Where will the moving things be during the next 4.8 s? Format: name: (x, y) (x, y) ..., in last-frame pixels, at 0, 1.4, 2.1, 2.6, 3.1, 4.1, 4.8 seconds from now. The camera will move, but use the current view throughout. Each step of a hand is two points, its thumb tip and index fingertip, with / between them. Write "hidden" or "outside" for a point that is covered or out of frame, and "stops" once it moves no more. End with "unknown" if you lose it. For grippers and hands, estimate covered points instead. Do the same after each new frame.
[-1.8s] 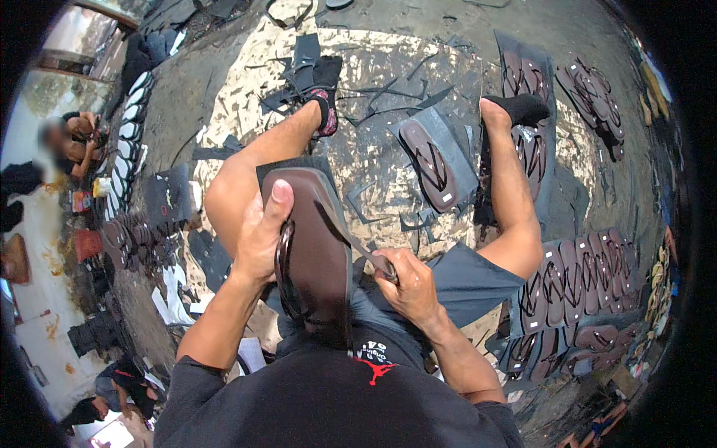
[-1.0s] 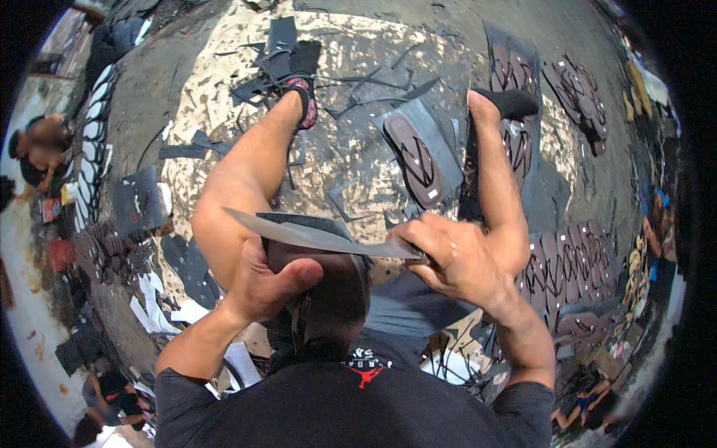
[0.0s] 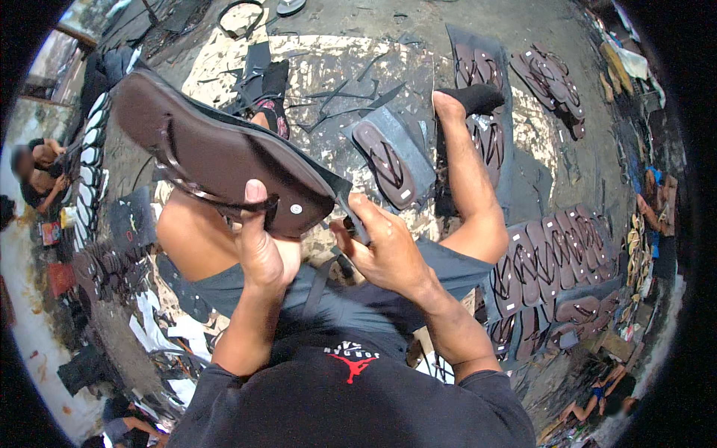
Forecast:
long knife with wooden handle: (345, 207) (240, 190) (248, 131) (264, 227) (280, 170) (290, 215) (458, 143)
brown flip-flop: (222, 157) (255, 219) (263, 255) (270, 292) (283, 270) (247, 198) (513, 64)
left hand: (243, 189)/(259, 158) (257, 254)/(279, 240) (232, 210)/(251, 208) (252, 249)/(267, 255) (248, 224)/(277, 205) (263, 217)/(277, 199) (289, 186)/(307, 181)
right hand: (344, 233)/(344, 199) (279, 202)/(275, 186) (256, 220)/(265, 192) (319, 245)/(303, 220) (272, 211)/(288, 203) (330, 245)/(325, 219) (427, 146)/(426, 143)

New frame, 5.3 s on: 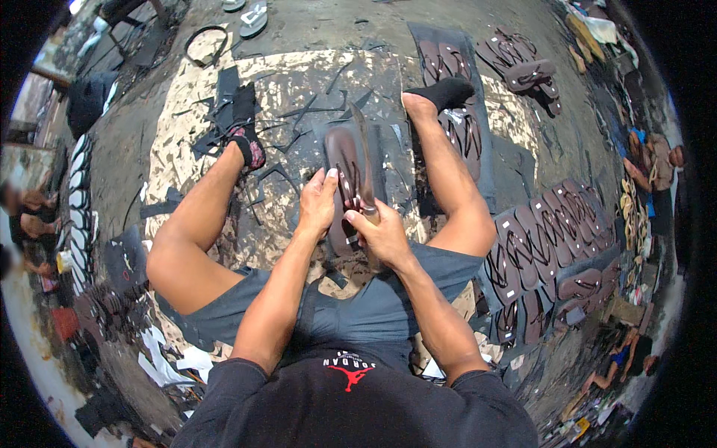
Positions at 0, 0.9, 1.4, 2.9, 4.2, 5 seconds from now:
long knife with wooden handle: (366, 179) (328, 244) hidden (276, 256) (287, 203) (229, 223)
brown flip-flop: (344, 185) (222, 208) (229, 247) (254, 311) (211, 214) (216, 225)
wide gray rubber offcut: (334, 144) (245, 139) (258, 190) (302, 144) stops
left hand: (330, 169)/(336, 173) (206, 190)/(215, 185) (223, 240)/(211, 224) (230, 260)/(244, 250) (230, 221)/(226, 200) (235, 240)/(245, 224)
right hand: (352, 209)/(355, 200) (354, 266)/(349, 246) (307, 258)/(302, 243) (322, 262)/(305, 244) (306, 256)/(302, 236) (261, 237)/(259, 219)

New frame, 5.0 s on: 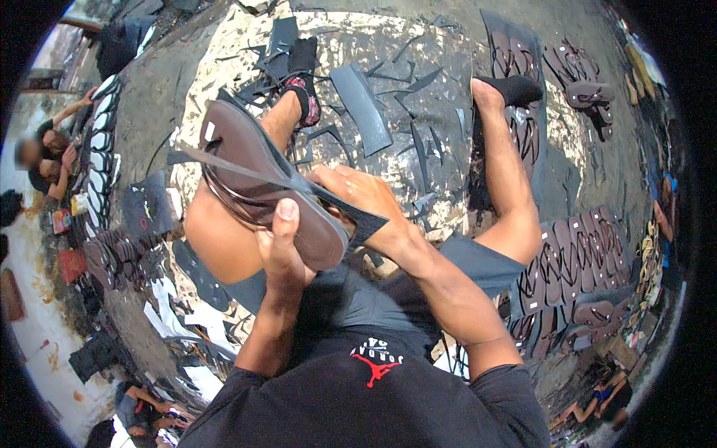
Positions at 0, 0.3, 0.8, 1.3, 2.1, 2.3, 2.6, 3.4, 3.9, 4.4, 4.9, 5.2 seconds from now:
long knife with wooden handle: (280, 183) (293, 157) (331, 92) (318, 237) (337, 257) (314, 269) (315, 268) (364, 218) (397, 164) (631, 249) (466, 316) (466, 316)
brown flip-flop: (269, 185) (286, 179) (298, 206) (306, 271) (339, 298) (356, 305) (373, 295) (269, 189) (295, 179) (587, 93) stops
rubber sheet with a row of brown flip-flops: (569, 255) (569, 255) (569, 255) (569, 255) (569, 255) (569, 255) (569, 255) (569, 255) (569, 255) (569, 255) (564, 280) (625, 300)
brown flip-flop: hidden hidden hidden hidden hidden hidden hidden hidden hidden hidden (521, 272) (504, 242)
left hand: (291, 206)/(301, 188) (311, 218)/(298, 187) (266, 209)/(277, 164) (257, 223)/(267, 202) (344, 292)/(343, 266) (365, 307)/(363, 276) (377, 308)/(380, 274) (283, 219)/(299, 194) (308, 209)/(330, 195) (324, 200)/(336, 186) (347, 197)/(353, 184) (336, 202)/(352, 187)
right hand: (316, 204)/(316, 184) (278, 111)/(284, 101) (317, 200)/(330, 176) (346, 249)/(338, 227) (413, 267)/(402, 244) (396, 275)/(378, 254) (406, 268)/(372, 248) (378, 242)/(371, 214) (366, 187)/(361, 197) (582, 196)/(585, 190) (521, 296)/(522, 304) (619, 232)/(610, 228)

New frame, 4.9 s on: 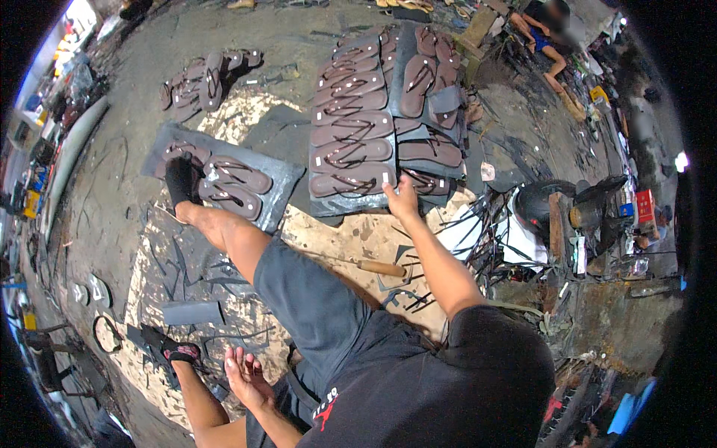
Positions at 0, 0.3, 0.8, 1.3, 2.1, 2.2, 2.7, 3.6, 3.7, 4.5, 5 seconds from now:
long knife with wooden handle: (364, 265) (364, 265) (364, 265) (364, 265) (364, 265) (364, 265) (364, 265) (364, 265) (364, 265) (348, 260) (257, 268)
rubber sheet with a row of brown flip-flops: (353, 140) (316, 90) (131, 305) (172, 318) (151, 293) (158, 297) (165, 309) (141, 309) (131, 327) (230, 207) (219, 239)
brown flip-flop: (352, 184) (294, 225) (153, 337) (237, 349) hidden hidden hidden hidden hidden (198, 300) (219, 290)
narrow dark rubber strip: hidden hidden (182, 363) (258, 357) hidden hidden hidden hidden hidden hidden (214, 316)
left hand: (225, 364)/(226, 351) (226, 373)/(225, 355) (175, 423)/(160, 369) (237, 368)/(236, 359) (190, 315)/(185, 310) (200, 325)/(186, 320) (161, 293)/(167, 298) (155, 375)/(151, 375) (138, 410)/(139, 403) (194, 314)/(204, 303) (236, 329)/(252, 336)
right hand: (376, 184)/(390, 179) (286, 84)/(285, 94) (176, 303)/(175, 307) (263, 331)/(233, 329) (234, 315)/(198, 306) (235, 321)/(204, 307) (209, 326)/(178, 310) (198, 286)/(200, 303) (183, 292)/(186, 301) (356, 264)/(356, 246) (309, 285)/(302, 265)

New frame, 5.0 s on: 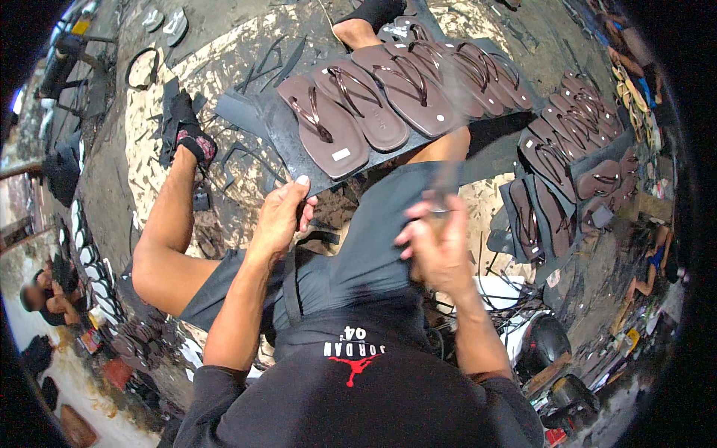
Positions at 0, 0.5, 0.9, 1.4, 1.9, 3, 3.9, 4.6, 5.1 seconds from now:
long knife with wooden handle: (445, 179) (321, 113) (263, 91) (383, 134) (377, 176) hidden (199, 233) (123, 255) (142, 261)
rubber sheet with a row of brown flip-flops: (403, 95) (389, 93) (399, 99) (404, 88) (405, 85) (391, 100) (373, 94) stops
brown flip-flop: (323, 125) (316, 121) (327, 128) (323, 125) (308, 130) (277, 159) (225, 289) (230, 290) (266, 284)
narrow dark rubber strip: (286, 140) (281, 139) (267, 168) (247, 155) stops
left hand: (303, 178)/(309, 198) (298, 179)/(307, 206) (275, 209)/(285, 232) (305, 130)/(313, 130) (296, 105)/(304, 107) (272, 152)/(269, 143) (187, 250)/(209, 235) (228, 276)/(234, 251) (271, 273)/(283, 243)
right hand: (420, 222)/(427, 197) (320, 211)/(330, 206) (272, 116)/(285, 121) (376, 190)/(380, 165) (387, 232)/(398, 214) (278, 110)/(287, 108) (290, 229)/(267, 211) (265, 239)/(231, 221) (297, 215)/(260, 212)

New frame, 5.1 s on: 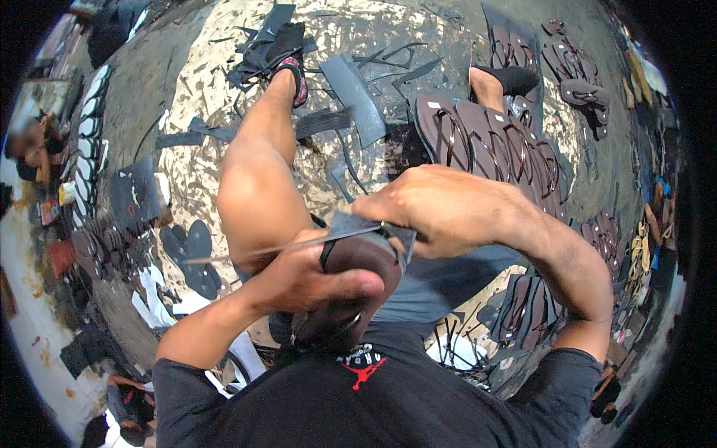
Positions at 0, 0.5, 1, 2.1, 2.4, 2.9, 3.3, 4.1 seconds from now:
long knife with wooden handle: (303, 244) (362, 161) (341, 210) (311, 138) (327, 239) (264, 175) (328, 241) (308, 255)
brown flip-flop: (347, 289) (278, 151) (291, 173) (303, 238) (294, 269) (301, 272) (316, 295) (353, 292)
left hand: (369, 285)/(378, 255) (327, 171)/(301, 143) (305, 188)/(306, 171) (272, 185)/(280, 169) (250, 194)/(268, 186) (280, 223)/(281, 200) (333, 282)/(319, 245) (372, 300)/(364, 260)
right hand: (411, 240)/(373, 215) (375, 230)/(379, 193) (379, 238)/(375, 212) (316, 218)/(321, 189) (347, 259)/(346, 238) (314, 212)/(314, 184) (402, 260)/(387, 233) (381, 247)/(359, 224)

